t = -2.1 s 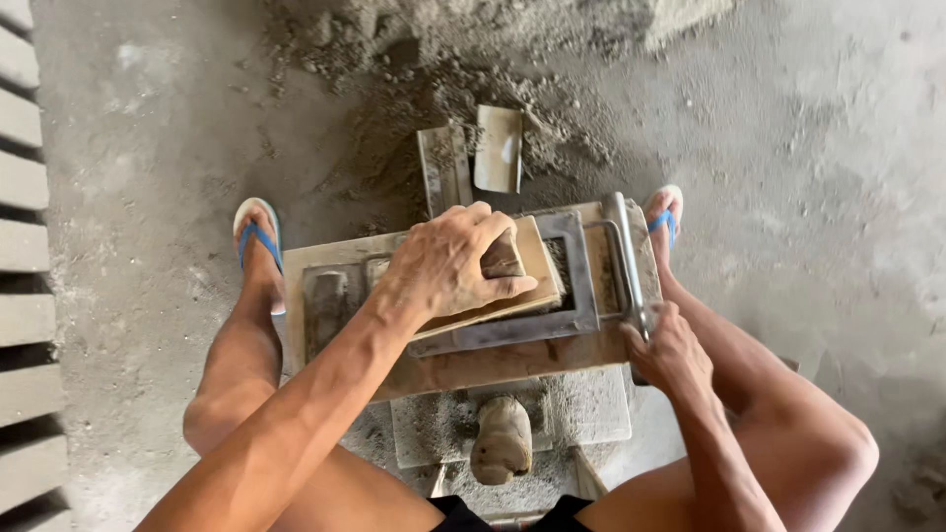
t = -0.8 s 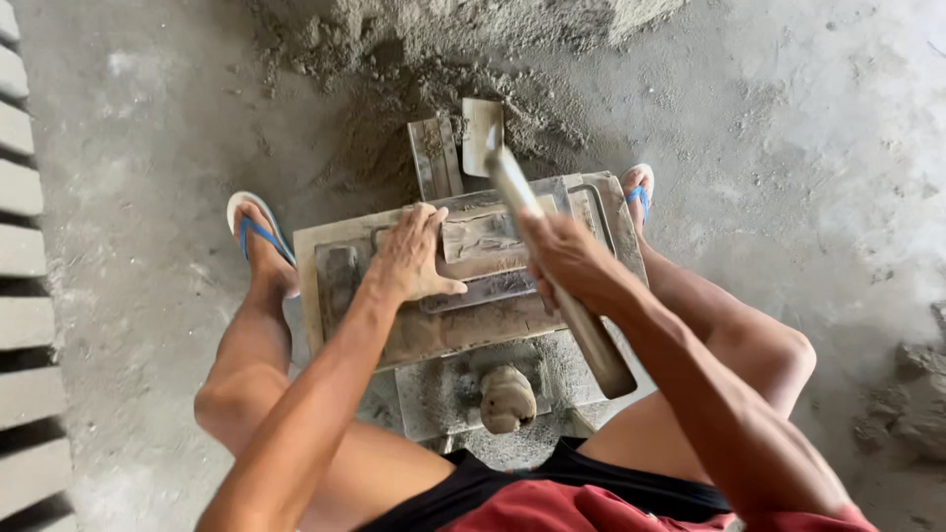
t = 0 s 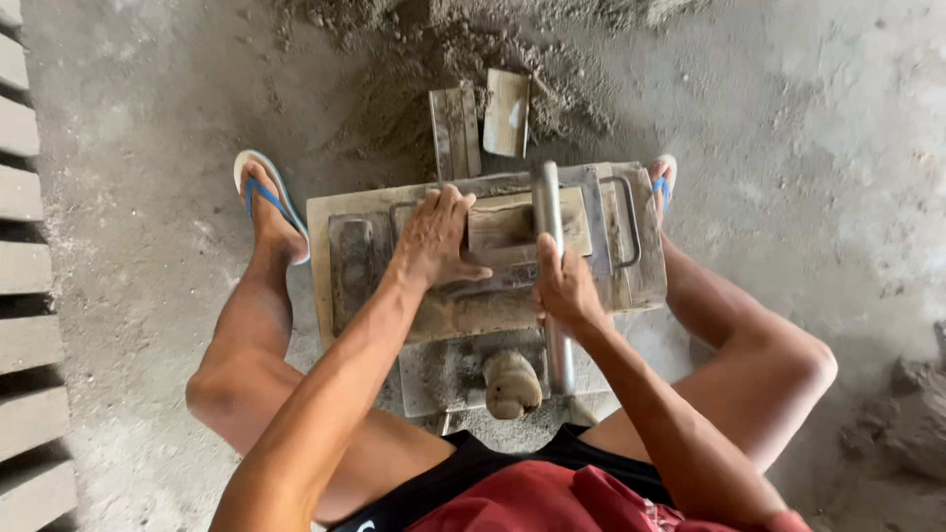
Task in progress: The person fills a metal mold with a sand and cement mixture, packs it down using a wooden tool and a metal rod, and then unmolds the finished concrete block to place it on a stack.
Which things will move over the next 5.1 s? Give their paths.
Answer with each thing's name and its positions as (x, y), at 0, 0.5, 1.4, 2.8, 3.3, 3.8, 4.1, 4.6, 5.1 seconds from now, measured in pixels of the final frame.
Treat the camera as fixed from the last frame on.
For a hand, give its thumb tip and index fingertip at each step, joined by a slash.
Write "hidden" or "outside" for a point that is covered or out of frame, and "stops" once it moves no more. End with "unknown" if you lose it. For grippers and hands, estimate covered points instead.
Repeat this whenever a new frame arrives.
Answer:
light wooden tamper with handle: (506, 232) (508, 235) (518, 226) (211, 439) (171, 531) hidden hidden hidden hidden
metal rod: (553, 278) (567, 288) (575, 309) (627, 249) stops
flat rectangular trowel: hidden hidden hidden hidden hidden hidden hidden (814, 374) (763, 434)
left hand: (486, 291)/(470, 215) (490, 289)/(467, 214) (494, 287)/(471, 209) (267, 431)/(220, 406) (259, 318)/(230, 300) (543, 264)/(554, 227) (521, 289)/(487, 249) (910, 311)/(867, 300) (898, 374)/(847, 351)
right hand: (566, 241)/(578, 244) (560, 246)/(543, 289) (579, 276)/(568, 315) (246, 426)/(213, 399) (295, 344)/(267, 335) (560, 236)/(565, 196) (509, 211)/(524, 167) (870, 372)/(875, 374) (756, 441)/(757, 449)

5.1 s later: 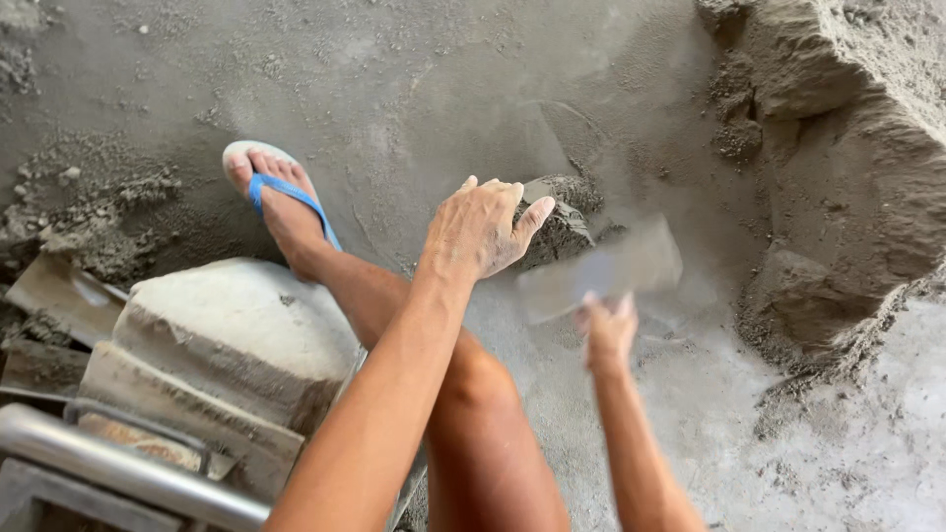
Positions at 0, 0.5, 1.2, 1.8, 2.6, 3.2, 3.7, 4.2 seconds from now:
flat rectangular trowel: (599, 272) (552, 225) (288, 325) outside outside outside outside outside
left hand: (549, 212)/(513, 200) (514, 192)/(486, 181) (33, 529)/(47, 445) outside outside outside outside outside
right hand: (587, 306)/(599, 306) (546, 247)/(565, 243) (334, 380)/(329, 349) outside outside outside outside outside

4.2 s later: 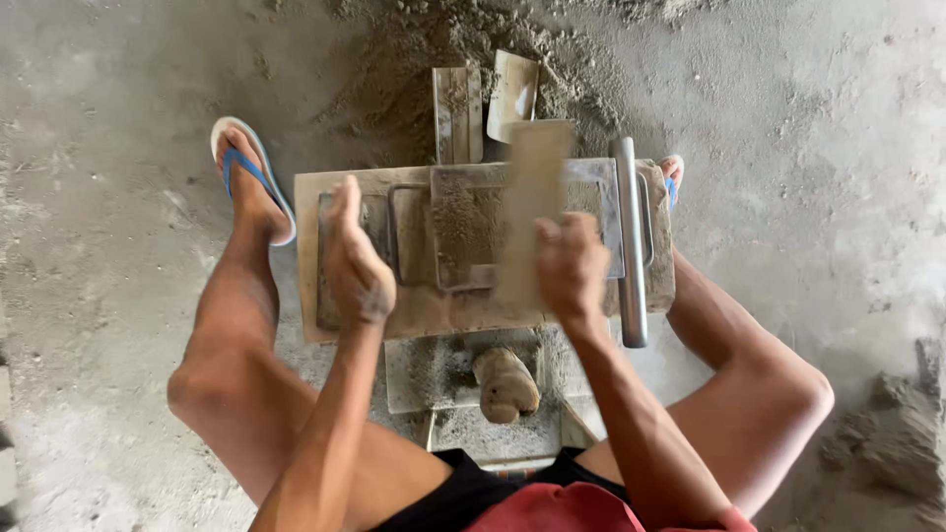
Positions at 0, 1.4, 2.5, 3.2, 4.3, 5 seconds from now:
dark press lid with handle: (349, 259) (349, 259) (349, 259) hidden (363, 261) (539, 226)
flat rectangular trowel: (532, 219) (560, 231) (639, 124) (811, 378) (697, 385) (697, 385)
left hand: (360, 245)/(360, 195) (484, 216)/(485, 178) (680, 107)/(676, 99) (922, 341)/(885, 325) (389, 240)/(345, 254) (576, 249)/(545, 211)
right hand: (529, 239)/(543, 244) (584, 240)/(604, 256) (661, 134)/(672, 137) (813, 396)/(809, 405) (522, 222)/(515, 201) (677, 258)/(659, 268)

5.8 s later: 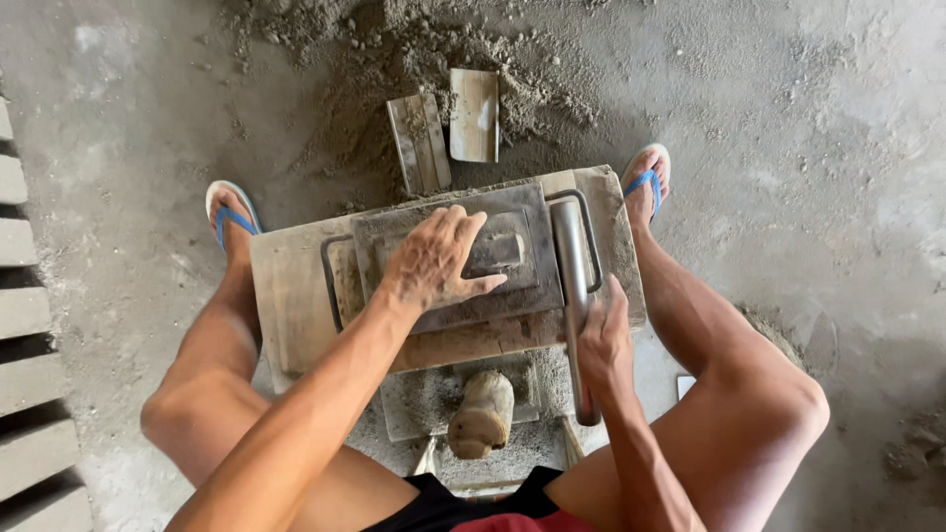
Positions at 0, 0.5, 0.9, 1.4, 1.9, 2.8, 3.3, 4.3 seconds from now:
metal rod: (576, 310) (495, 271) (477, 252) (466, 314) (478, 311) (459, 321) (496, 301) (621, 261)
dark press lid with handle: (461, 256) (449, 262) (443, 274) (442, 265) (452, 264) (452, 266) (458, 256) (462, 265)
left hand: (497, 288)/(476, 232) (454, 315)/(424, 236) (433, 332)/(402, 252) (428, 330)/(399, 250) (431, 326)/(402, 248) (427, 331)/(397, 252) (429, 327)/(400, 250) (332, 243)/(337, 245)
right hand: (608, 302)/(614, 283) (462, 284)/(471, 295) (439, 301)/(449, 320) (447, 293)/(456, 315) (447, 299)/(464, 326) (437, 311)/(450, 335) (478, 300)/(483, 327) (624, 250)/(625, 263)

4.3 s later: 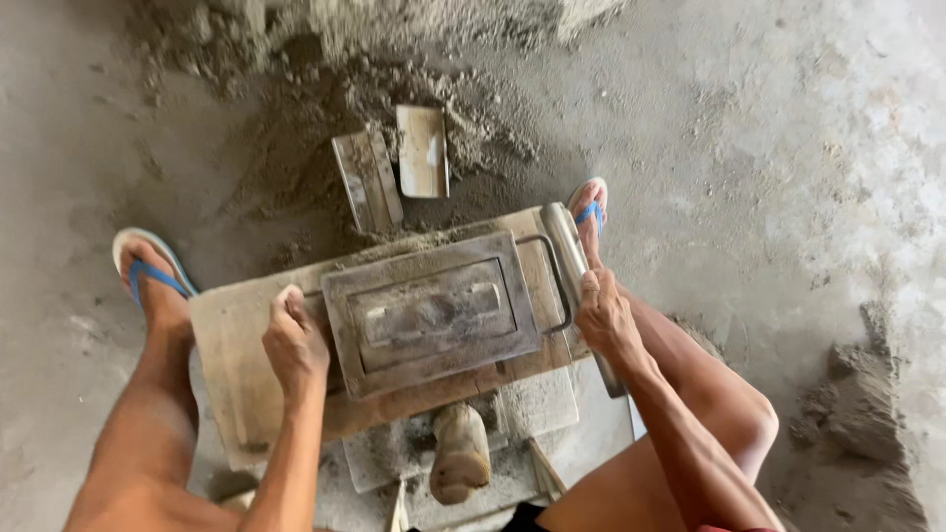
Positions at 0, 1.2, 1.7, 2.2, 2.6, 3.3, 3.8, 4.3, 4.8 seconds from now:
metal rod: (585, 299) (561, 311) stops
metal mold with handles: (430, 313) (419, 275) (487, 519) (469, 429) (442, 458) stops
dark press lid with handle: (432, 313) (419, 276) (488, 523) (486, 522) (486, 522) (478, 522) (233, 394) (231, 375) (186, 379)
left hand: (294, 307)/(297, 305) (295, 250)/(297, 264) (358, 488)/(363, 500) (373, 448)/(378, 441) (371, 478)/(372, 490) outside/(501, 522) (249, 381)/(202, 394) (259, 364)/(202, 376) (304, 471)/(356, 464)
right hand: (589, 290)/(587, 299) (521, 213)/(518, 213) (604, 433)/(591, 442) (559, 388)/(550, 404) (576, 438)/(567, 419) outside/(567, 527) (343, 487)/(311, 465) (357, 346)/(335, 308) (565, 387)/(530, 385)

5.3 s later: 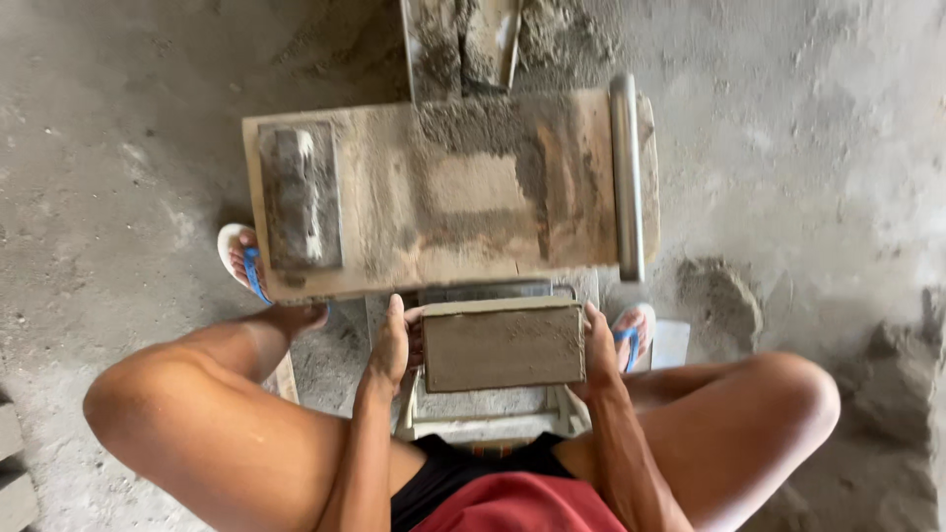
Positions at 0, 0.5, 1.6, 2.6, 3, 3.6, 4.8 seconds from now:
concrete block: (503, 344) (453, 374) hidden outside outside outside hidden
left hand: (403, 297)/(442, 308) (227, 337)/(325, 321) unknown
right hand: (586, 309)/(553, 318) (636, 234)/(548, 272) unknown

